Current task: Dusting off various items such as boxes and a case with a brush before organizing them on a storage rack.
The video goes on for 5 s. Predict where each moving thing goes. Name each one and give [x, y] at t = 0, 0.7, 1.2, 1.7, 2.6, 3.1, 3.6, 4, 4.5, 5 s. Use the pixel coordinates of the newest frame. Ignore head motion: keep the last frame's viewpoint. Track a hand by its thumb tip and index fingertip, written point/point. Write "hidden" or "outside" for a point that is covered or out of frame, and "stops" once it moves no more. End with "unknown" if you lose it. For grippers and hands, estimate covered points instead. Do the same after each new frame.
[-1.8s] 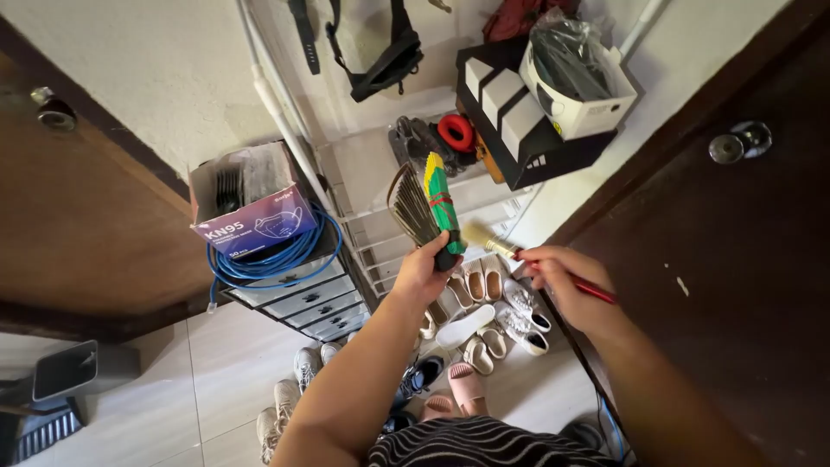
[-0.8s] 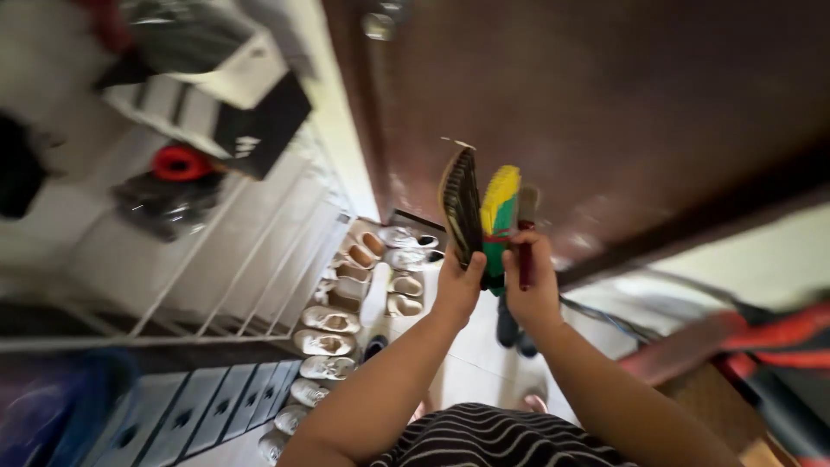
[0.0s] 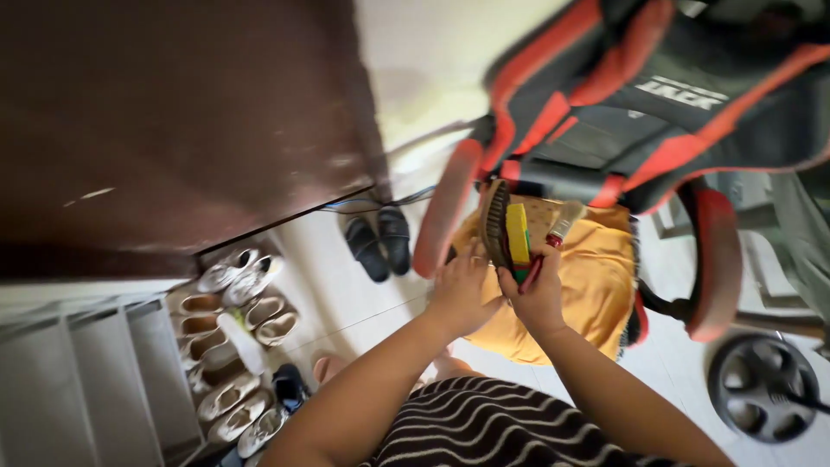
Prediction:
red-handled paintbrush: [550, 243] [570, 229] [493, 240] [330, 312] outside outside outside outside outside outside
pair of scrub brushes, green-yellow and brown: [507, 233] [533, 221] [522, 242] hidden hidden hidden hidden hidden hidden hidden
left hand: [503, 300]/[486, 245] [473, 299]/[460, 270] [457, 282]/[438, 257] [345, 335]/[339, 322] outside outside outside outside outside outside
right hand: [501, 270]/[532, 250] [527, 245]/[552, 228] [473, 270]/[479, 254] [340, 339]/[328, 328] outside outside outside outside outside outside

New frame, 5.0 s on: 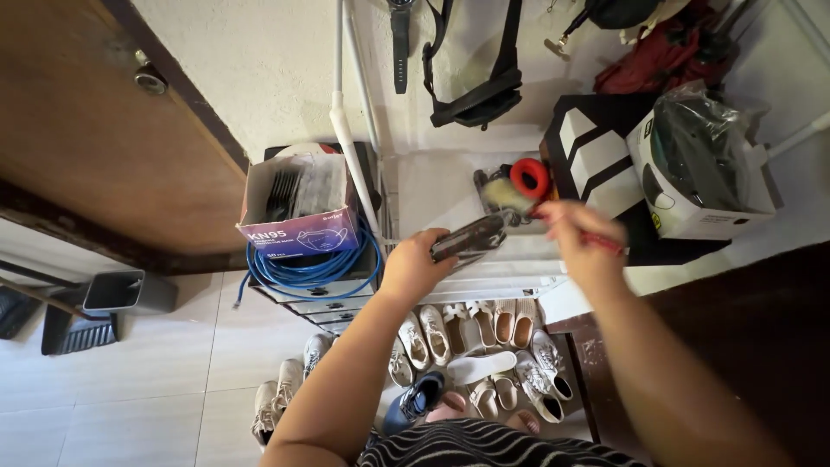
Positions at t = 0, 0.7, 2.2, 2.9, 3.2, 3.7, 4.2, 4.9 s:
red-handled paintbrush: [551, 217] [594, 216] [714, 368] outside outside [636, 434] [637, 358] [614, 372]
jump rope in clear plastic bag: [469, 239] [479, 237] [544, 337] [576, 364] [565, 343] [522, 301] [523, 344] [555, 367]
left hand: [454, 261]/[446, 234] [455, 242]/[454, 233] [514, 337]/[517, 312] [540, 367]/[543, 353] [536, 356]/[533, 349] [500, 325]/[490, 310] [486, 368]/[518, 363] [513, 387]/[544, 384]
right hand: [556, 214]/[544, 210] [606, 216]/[592, 211] [760, 373]/[725, 360] outside/[749, 463] outside [624, 431]/[614, 422] [644, 346]/[627, 346] [608, 348]/[571, 349]

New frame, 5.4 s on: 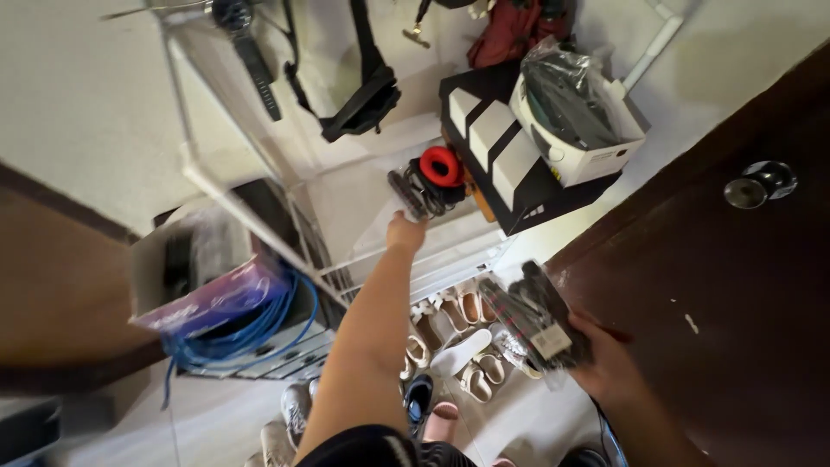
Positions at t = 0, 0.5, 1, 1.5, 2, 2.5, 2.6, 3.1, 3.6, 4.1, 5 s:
red-handled paintbrush: [599, 330] [634, 355] [605, 326] [620, 329] [617, 364] [707, 364] [726, 364] [736, 399] outside [575, 380] [646, 355]
jump rope in clear plastic bag: [534, 320] [558, 324] [525, 310] [545, 310] [565, 354] [581, 335] [565, 337] [554, 363] [474, 332] [435, 299] [459, 272]
jump rope in clear plastic bag: [418, 192] [418, 188] [398, 184] [401, 211] [565, 321] [623, 392] [614, 403] [605, 434] [535, 365] [489, 329] [500, 329]
left hand: [427, 217]/[400, 210] [432, 202]/[420, 211] [402, 184]/[397, 194] [394, 241]/[382, 221] [491, 314]/[521, 307] [581, 385]/[565, 359] [585, 398]/[562, 366] [589, 431]/[555, 405] [479, 365]/[476, 349] [429, 333]/[438, 316] [455, 312]/[448, 299]
right hand: [574, 320]/[564, 310] [606, 338]/[601, 331] [573, 313]/[566, 302] [591, 317]/[592, 308] [598, 339]/[609, 328] [672, 361]/[646, 337] [763, 352]/[720, 340] [766, 397]/[722, 384] outside/[603, 460] [593, 384]/[569, 374] [663, 356]/[639, 340]

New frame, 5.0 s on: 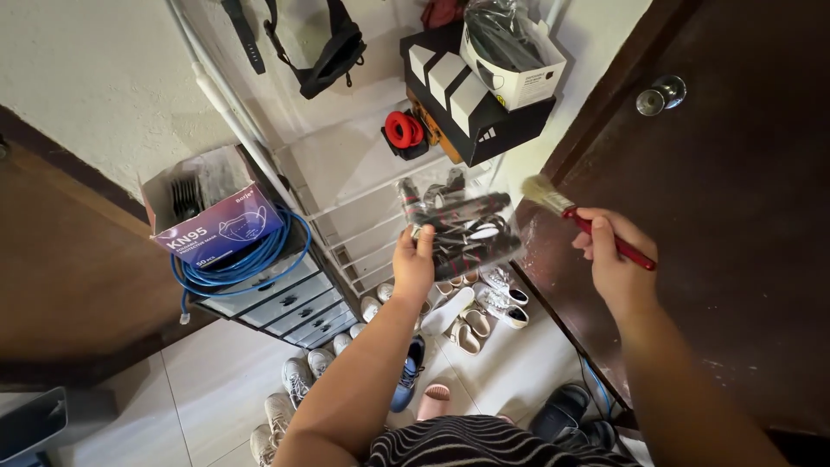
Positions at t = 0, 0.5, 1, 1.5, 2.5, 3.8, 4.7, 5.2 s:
red-handled paintbrush: [586, 224] [548, 249] [595, 237] [653, 246] outside outside outside [604, 310]
jump rope in clear plastic bag: [431, 193] [458, 196] [444, 195] [490, 196] outside outside hidden hidden
jump rope in clear plastic bag: [469, 236] [481, 248] [472, 239] [519, 237] outside outside hidden hidden
left hand: [429, 227]/[424, 222] [465, 238]/[449, 229] [424, 221]/[435, 221] [476, 218]/[483, 221] outside outside outside [552, 303]/[539, 280]
right hand: [598, 220]/[580, 214] [567, 244]/[547, 241] [621, 234]/[595, 234] [658, 255]/[652, 239] outside outside outside [616, 319]/[597, 300]

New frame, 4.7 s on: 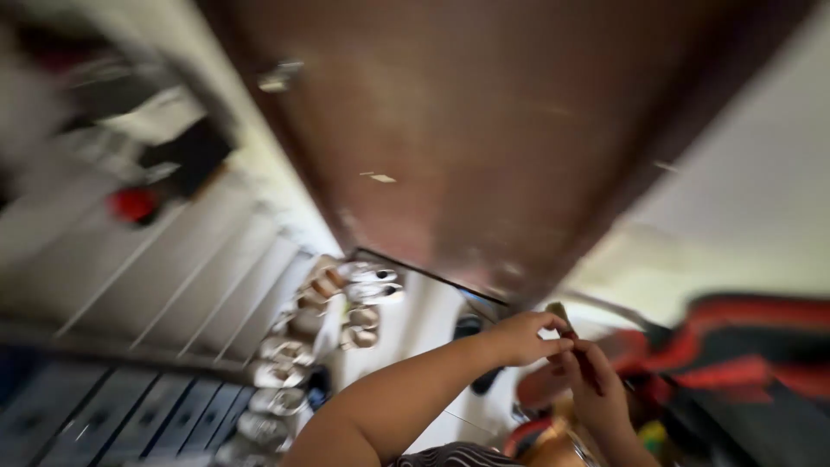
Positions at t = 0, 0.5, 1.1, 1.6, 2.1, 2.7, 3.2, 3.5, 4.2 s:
red-handled paintbrush: [577, 348] [356, 270] [219, 241] [218, 208] [241, 201] [131, 171] [146, 208] [160, 192] [215, 236]
red grip rings with black pouch: [132, 205] [132, 205] [132, 205] [132, 205] [140, 183] [74, 203] [37, 246] [38, 253] [102, 261]
left hand: [570, 347]/[566, 331] [330, 286]/[327, 271] [193, 238]/[165, 228] [196, 203]/[165, 198] [176, 204]/[170, 202] [118, 238]/[114, 227] [98, 277]/[93, 256] [103, 284]/[101, 266] [132, 276]/[145, 265]
right hand: [566, 360]/[563, 347] [362, 274]/[353, 265] [221, 250]/[214, 243] [222, 217]/[216, 211] [247, 207]/[239, 205] [147, 160]/[137, 174] [149, 189]/[148, 205] [162, 194]/[161, 199] [214, 233]/[214, 243]

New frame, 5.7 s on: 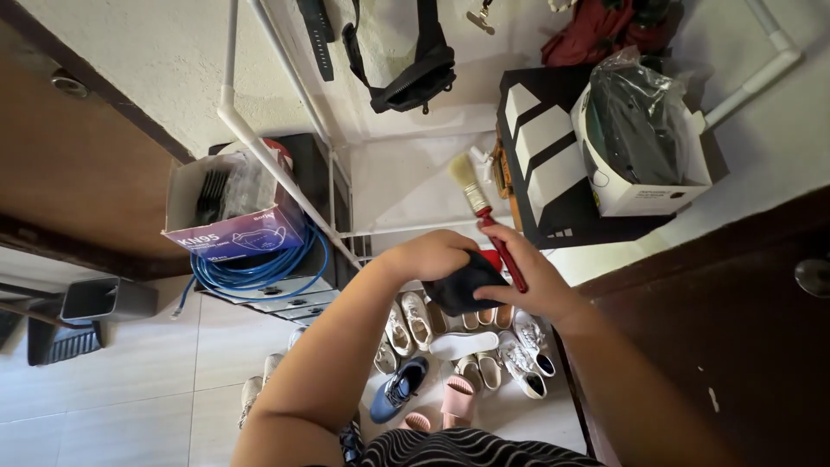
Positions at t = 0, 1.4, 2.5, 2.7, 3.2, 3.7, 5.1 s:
red-handled paintbrush: [489, 223] [590, 302] [724, 464] outside outside outside outside
red grip rings with black pouch: [467, 279] [564, 332] [652, 435] outside outside outside outside
small white plastic piece: [481, 161] [483, 167] [608, 429] outside outside outside hidden
left hand: [461, 258]/[476, 256] [476, 166]/[479, 158] [589, 436]/[602, 425] outside outside outside outside
right hand: [478, 292]/[484, 230] [593, 360]/[594, 318] outside/[709, 463] outside outside outside outside

